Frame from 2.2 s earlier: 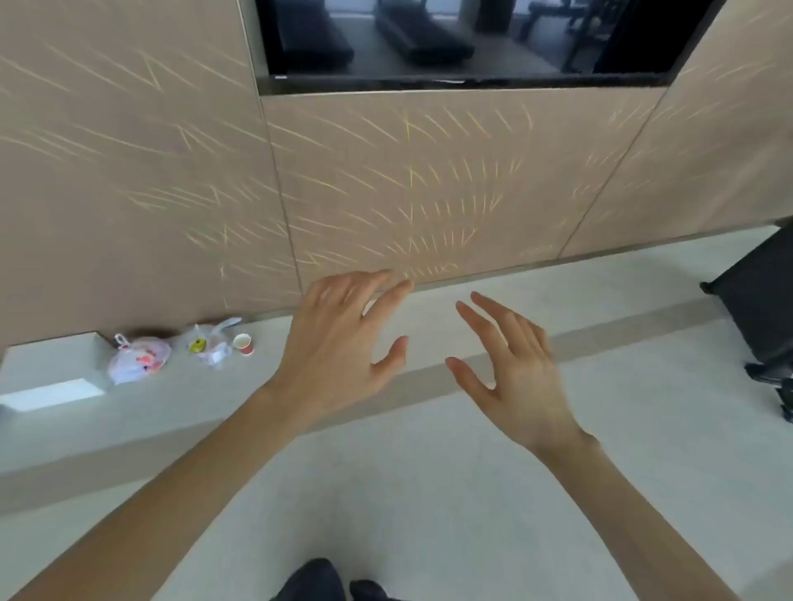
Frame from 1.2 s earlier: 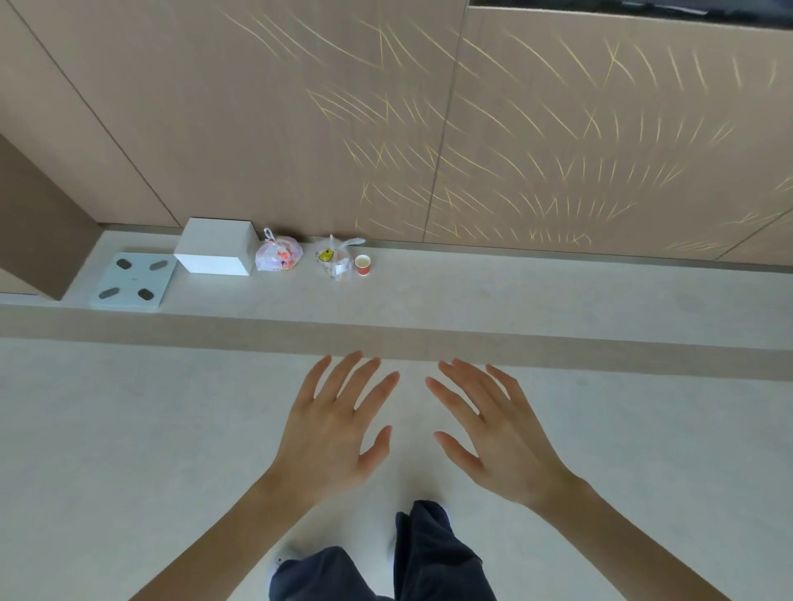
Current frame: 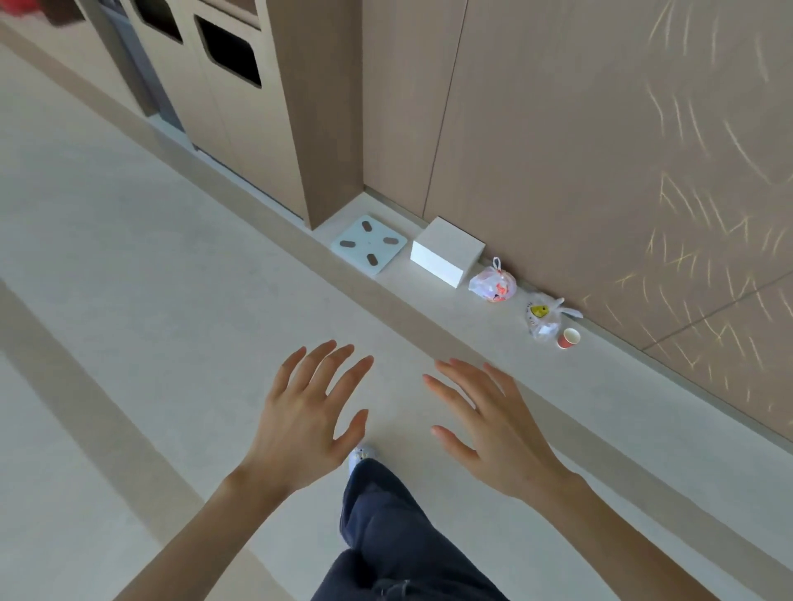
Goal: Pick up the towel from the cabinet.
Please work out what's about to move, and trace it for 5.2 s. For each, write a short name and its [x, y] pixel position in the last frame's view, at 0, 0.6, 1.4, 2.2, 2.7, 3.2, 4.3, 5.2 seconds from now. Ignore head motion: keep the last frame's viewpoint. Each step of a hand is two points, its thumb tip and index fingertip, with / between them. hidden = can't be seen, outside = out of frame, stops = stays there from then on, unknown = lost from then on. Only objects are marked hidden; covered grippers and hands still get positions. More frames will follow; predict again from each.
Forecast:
left hand: [362, 408]/[363, 367] [260, 241]/[264, 215] [62, 137]/[84, 120] [44, 40]/[63, 32] [75, 18]/[95, 15] outside outside outside
right hand: [431, 425]/[429, 378] [312, 230]/[307, 205] [107, 135]/[119, 110] [90, 50]/[97, 29] [95, 16]/[113, 12] outside outside outside

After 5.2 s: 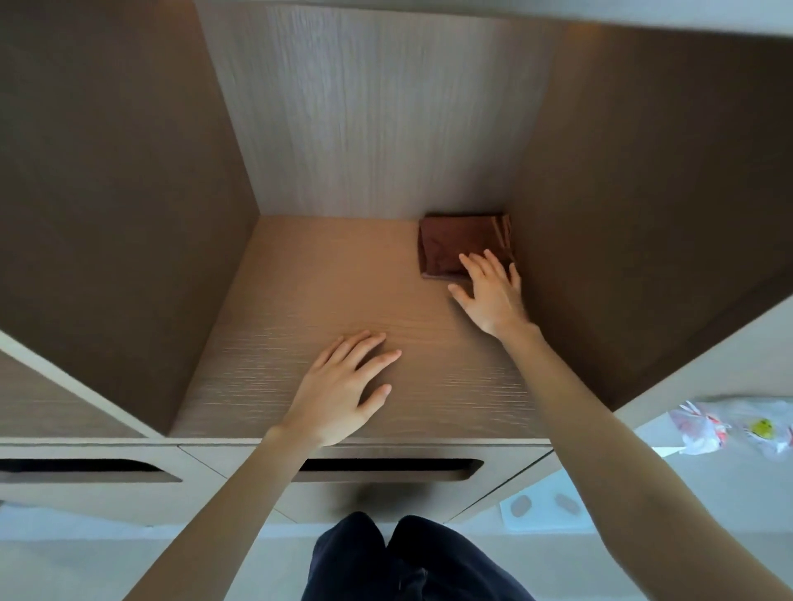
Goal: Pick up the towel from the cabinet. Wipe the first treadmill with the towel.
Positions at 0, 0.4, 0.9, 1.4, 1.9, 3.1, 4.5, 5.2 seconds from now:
brown towel: [463, 244] [460, 272] [437, 384] [435, 385] [432, 359] [441, 435] hidden hidden
left hand: [386, 383]/[395, 350] [377, 385]/[386, 357] [361, 446]/[378, 401] [382, 445]/[405, 415] [407, 341]/[397, 318] [330, 446]/[352, 412] unknown
right hand: [453, 285]/[464, 256] [441, 323]/[453, 295] [427, 469]/[428, 428] [466, 439]/[452, 423] [440, 384]/[437, 350] [409, 434]/[441, 414] unknown

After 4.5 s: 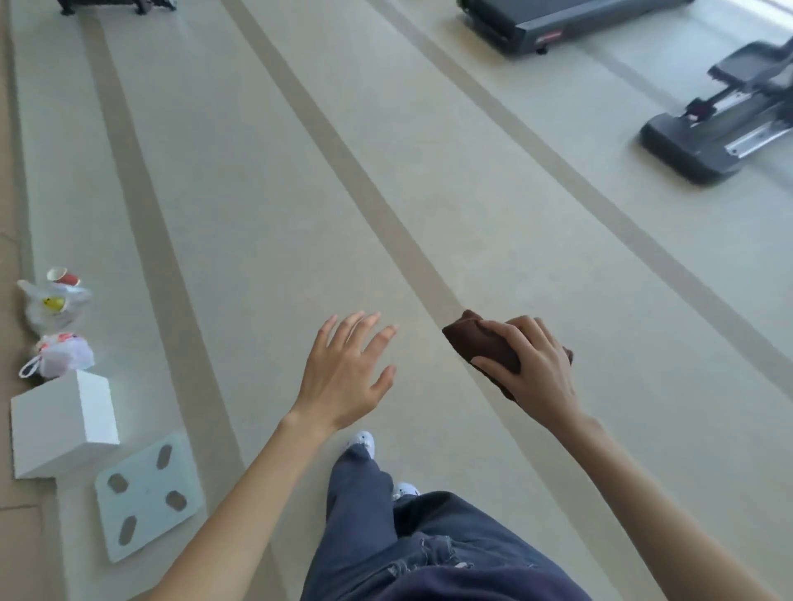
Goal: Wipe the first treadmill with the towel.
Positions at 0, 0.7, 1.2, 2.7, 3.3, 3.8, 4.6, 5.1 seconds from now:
brown towel: [498, 351] [545, 204] [567, 150] outside outside outside outside outside
left hand: [390, 364]/[386, 332] [457, 186]/[464, 175] [503, 131]/[507, 128] outside outside outside outside outside
right hand: [477, 353]/[485, 325] [526, 197]/[540, 188] [551, 146]/[563, 140] outside outside outside outside outside

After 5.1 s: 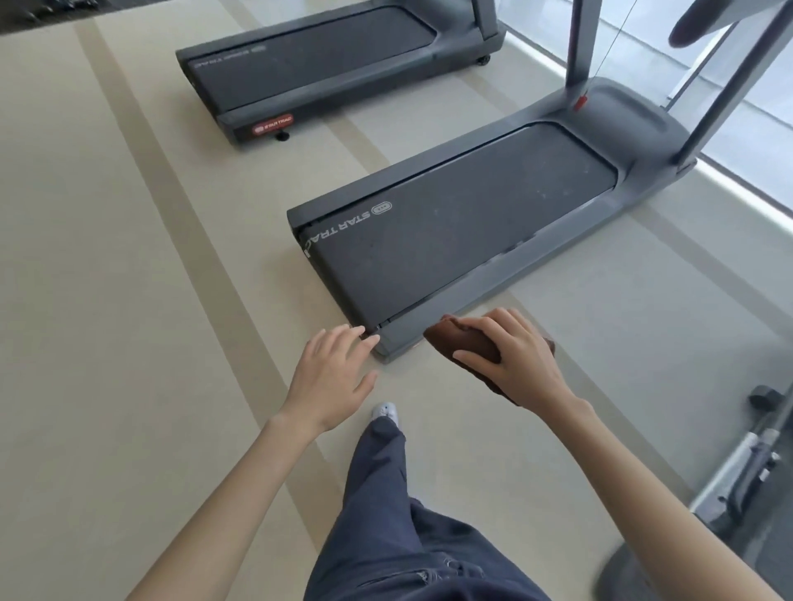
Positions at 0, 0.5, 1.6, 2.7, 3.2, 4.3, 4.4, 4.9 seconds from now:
brown towel: [481, 351] [450, 205] [417, 220] [396, 254] [372, 244] [356, 252] [363, 265] [344, 258]
left hand: [371, 368]/[370, 339] [369, 241]/[368, 222] [383, 258]/[375, 249] [381, 287]/[373, 278] [368, 286]/[359, 280] [365, 291]/[354, 283] [364, 293]/[352, 288] [361, 306]/[350, 301]
right hand: [457, 349]/[459, 321] [432, 205]/[432, 193] [409, 221]/[405, 214] [385, 262]/[387, 252] [361, 247]/[360, 239] [345, 259]/[343, 250] [356, 274]/[353, 266] [332, 264]/[329, 255]

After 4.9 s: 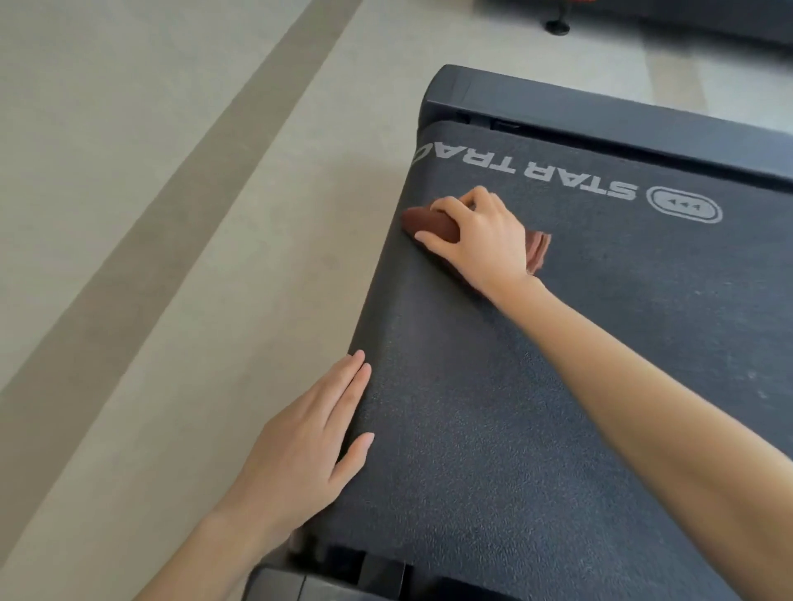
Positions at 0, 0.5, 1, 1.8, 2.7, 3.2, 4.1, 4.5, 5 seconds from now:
brown towel: [468, 242] [418, 488] [491, 476] [719, 553] outside outside [758, 409] outside outside
left hand: [370, 428]/[363, 373] [318, 427]/[326, 374] [381, 385]/[395, 342] [580, 460]/[585, 399] [622, 512]/[624, 446] [618, 479]/[623, 424] [618, 440]/[620, 395] [663, 473]/[660, 415] outside
right hand: [420, 228]/[437, 203] [357, 520]/[368, 468] [430, 470]/[451, 435] [663, 518]/[689, 494] outside outside [717, 357]/[748, 348] outside outside

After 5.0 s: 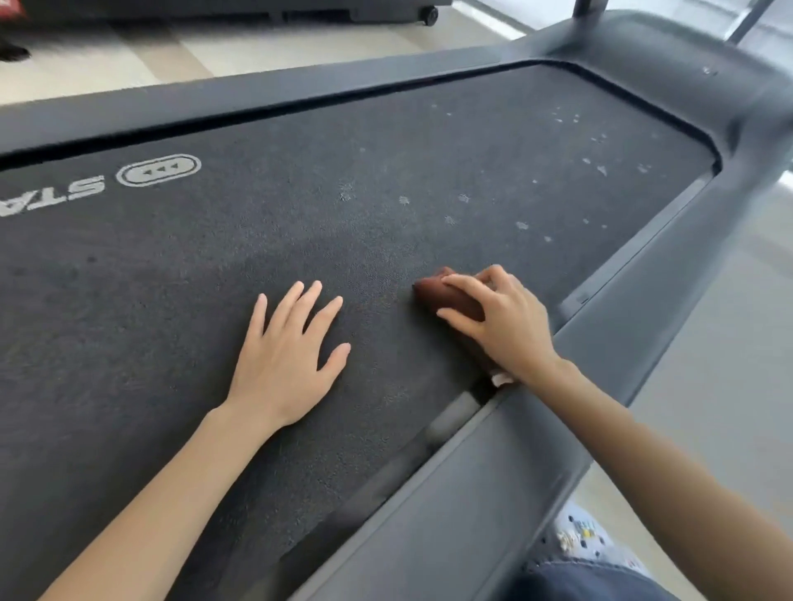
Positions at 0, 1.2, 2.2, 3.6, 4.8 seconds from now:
brown towel: [473, 317] [460, 229] [505, 217] [556, 251] [563, 179]
left hand: [343, 343]/[334, 297] [387, 312]/[353, 279] [427, 305]/[385, 278] [497, 271]/[471, 246] [545, 215]/[522, 199]
right hand: [440, 306]/[447, 276] [429, 218]/[424, 194] [471, 202]/[475, 183] [530, 258]/[526, 236] [540, 175]/[537, 159]

